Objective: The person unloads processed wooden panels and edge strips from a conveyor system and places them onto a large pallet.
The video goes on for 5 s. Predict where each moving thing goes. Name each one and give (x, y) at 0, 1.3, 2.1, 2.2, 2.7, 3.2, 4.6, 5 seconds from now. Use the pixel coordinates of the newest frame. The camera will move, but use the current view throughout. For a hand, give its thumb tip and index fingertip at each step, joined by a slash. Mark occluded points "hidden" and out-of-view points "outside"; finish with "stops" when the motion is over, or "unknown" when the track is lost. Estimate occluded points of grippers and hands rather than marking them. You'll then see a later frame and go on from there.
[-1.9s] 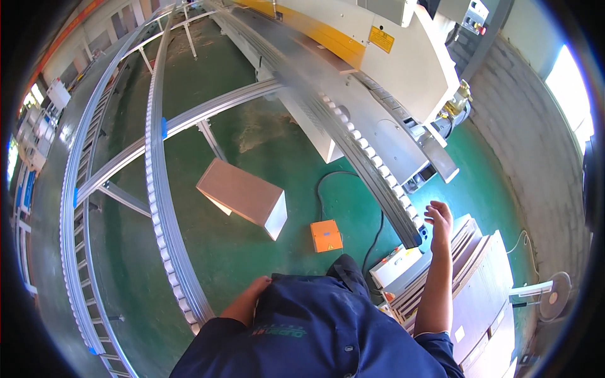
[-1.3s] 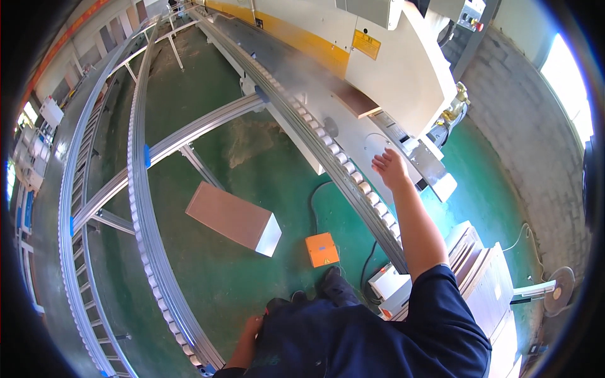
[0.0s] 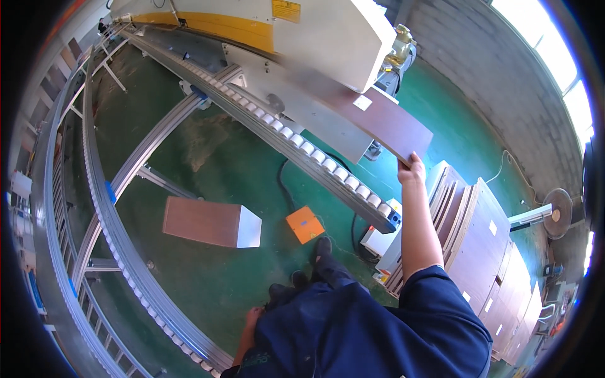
brown wooden panel with label: (364, 109) (484, 266) (477, 329) (479, 326) (485, 312) (488, 319) (512, 318) (513, 318)
left hand: (262, 306)/(262, 307) (423, 279)/(431, 272) (456, 327)/(465, 319) (464, 321)/(471, 315) (475, 313)/(477, 315) (487, 326)/(488, 321) (491, 343)/(492, 338) (489, 344)/(490, 339)
right hand: (414, 151)/(411, 151) (473, 343)/(481, 329) outside outside outside/(482, 375) (481, 372)/(481, 363) (497, 358)/(498, 359) (494, 347)/(498, 349)

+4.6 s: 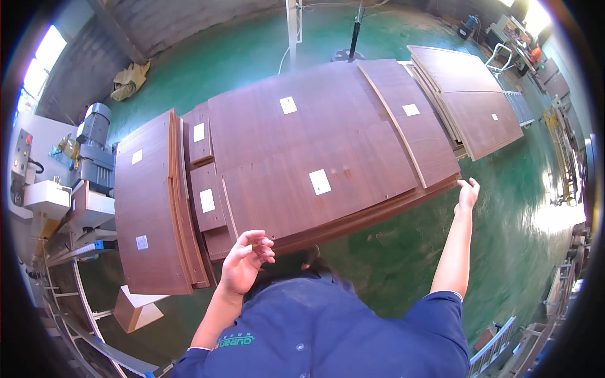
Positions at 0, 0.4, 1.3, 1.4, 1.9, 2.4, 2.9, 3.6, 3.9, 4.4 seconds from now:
narrow brown wooden panel: (78, 203) (78, 203) (78, 203) (78, 203) (79, 203) (77, 203) (90, 228) (416, 223) (451, 205) (499, 195)
left hand: (248, 249)/(261, 233) (243, 254)/(255, 238) (139, 310)/(139, 302) (141, 323)/(139, 314) (164, 348)/(163, 344) (148, 330)/(148, 325) (205, 321)/(205, 319) (237, 297)/(238, 298) (245, 292)/(245, 291) (271, 267)/(268, 265)
right hand: (460, 181)/(469, 177) (434, 173)/(450, 167) (155, 220)/(152, 204) (123, 219)/(126, 205) (101, 181)/(110, 177) (107, 175)/(108, 174) (216, 246)/(220, 226) (434, 256)/(438, 243) (453, 252)/(456, 241) (500, 251)/(501, 242)

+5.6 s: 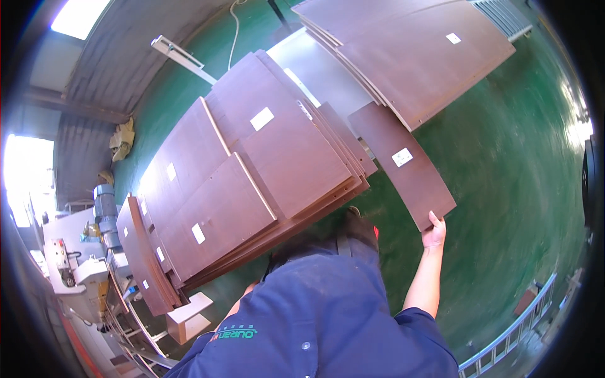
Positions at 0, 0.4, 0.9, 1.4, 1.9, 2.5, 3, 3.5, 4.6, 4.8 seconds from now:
narrow brown wooden panel: (405, 163) (359, 103) (351, 85) hidden hidden hidden hidden hidden hidden hidden
wide brown wooden panel: hidden hidden (118, 276) (118, 276) (118, 276) (124, 276) (125, 291) (128, 289) (142, 264) (142, 264)
left hand: (266, 285)/(265, 284) (267, 306)/(268, 306) (281, 328)/(283, 329) (279, 325)/(283, 324) (277, 334)/(280, 334) (246, 347)/(250, 345) (196, 345)/(198, 343) (175, 320)/(178, 318) (201, 318)/(205, 318) (199, 317)/(201, 316)
right hand: (432, 212)/(433, 204) (382, 147)/(382, 145) (381, 132)/(386, 137) (356, 227)/(363, 224) (155, 323)/(158, 323) (134, 290)/(138, 288) (137, 305)/(136, 303) (144, 318)/(141, 305) (163, 286)/(156, 276) (161, 291)/(153, 284)

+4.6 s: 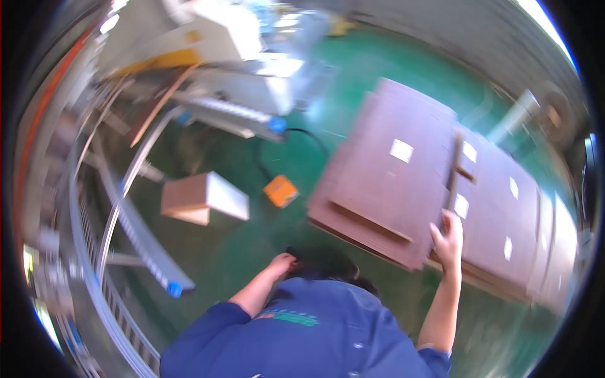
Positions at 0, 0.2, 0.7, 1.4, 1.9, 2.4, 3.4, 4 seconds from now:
long brown wooden panel: (161, 102) (161, 102) (161, 102) (172, 115) (200, 118) (248, 102) (511, 254) (503, 257)
left hand: (295, 257)/(296, 260) (288, 250)/(291, 253) (201, 215)/(212, 218) (158, 164)/(166, 157) (185, 183)/(194, 173) (190, 191)/(207, 171) (476, 253)/(477, 252) (452, 238)/(452, 230)
right hand: (433, 228)/(444, 213) (415, 226)/(424, 208) (381, 200)/(385, 186) (270, 179)/(275, 169) (241, 143)/(247, 142) (257, 147)/(269, 133) (510, 285)/(513, 282) (485, 290)/(487, 291)

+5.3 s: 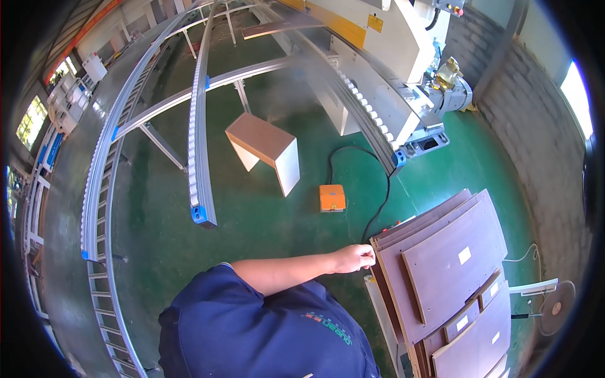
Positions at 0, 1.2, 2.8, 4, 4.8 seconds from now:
long brown wooden panel: (282, 26) (282, 26) (364, 99) (518, 286) (504, 345)
left hand: (374, 260)/(372, 263) (249, 126)/(249, 136) (285, 130)/(295, 122) (451, 236)/(455, 243) (503, 314)/(501, 320)
right hand: (412, 355)/(411, 356) (385, 349)/(382, 349) (365, 272)/(364, 271) (495, 315)/(497, 316) (487, 361)/(484, 364)

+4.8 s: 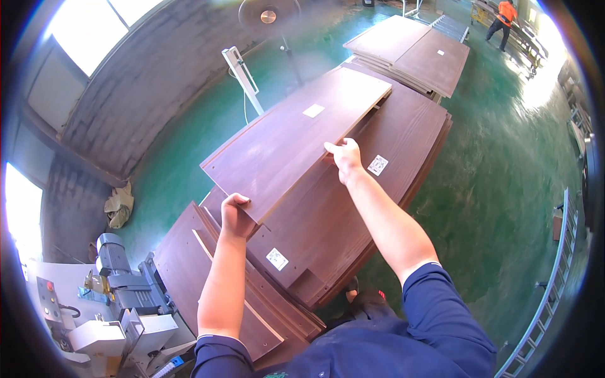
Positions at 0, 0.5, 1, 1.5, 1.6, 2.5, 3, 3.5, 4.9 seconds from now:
long brown wooden panel: (354, 198) (354, 198) (359, 187) (356, 186) (354, 183) hidden hidden hidden hidden
long brown wooden panel: (293, 137) (297, 144) (297, 145) (295, 150) (291, 151) hidden hidden hidden hidden
left hand: (244, 198)/(253, 193) (262, 194)/(244, 183) (282, 204)/(273, 188) (281, 207)/(274, 193) (279, 208)/(272, 198) outside outside outside outside
right hand: (326, 143)/(334, 139) (388, 177)/(403, 163) (389, 188)/(406, 174) (391, 181)/(404, 173) (390, 180)/(402, 171) (226, 298)/(218, 284) (208, 321)/(200, 313) (211, 328)/(204, 320) outside

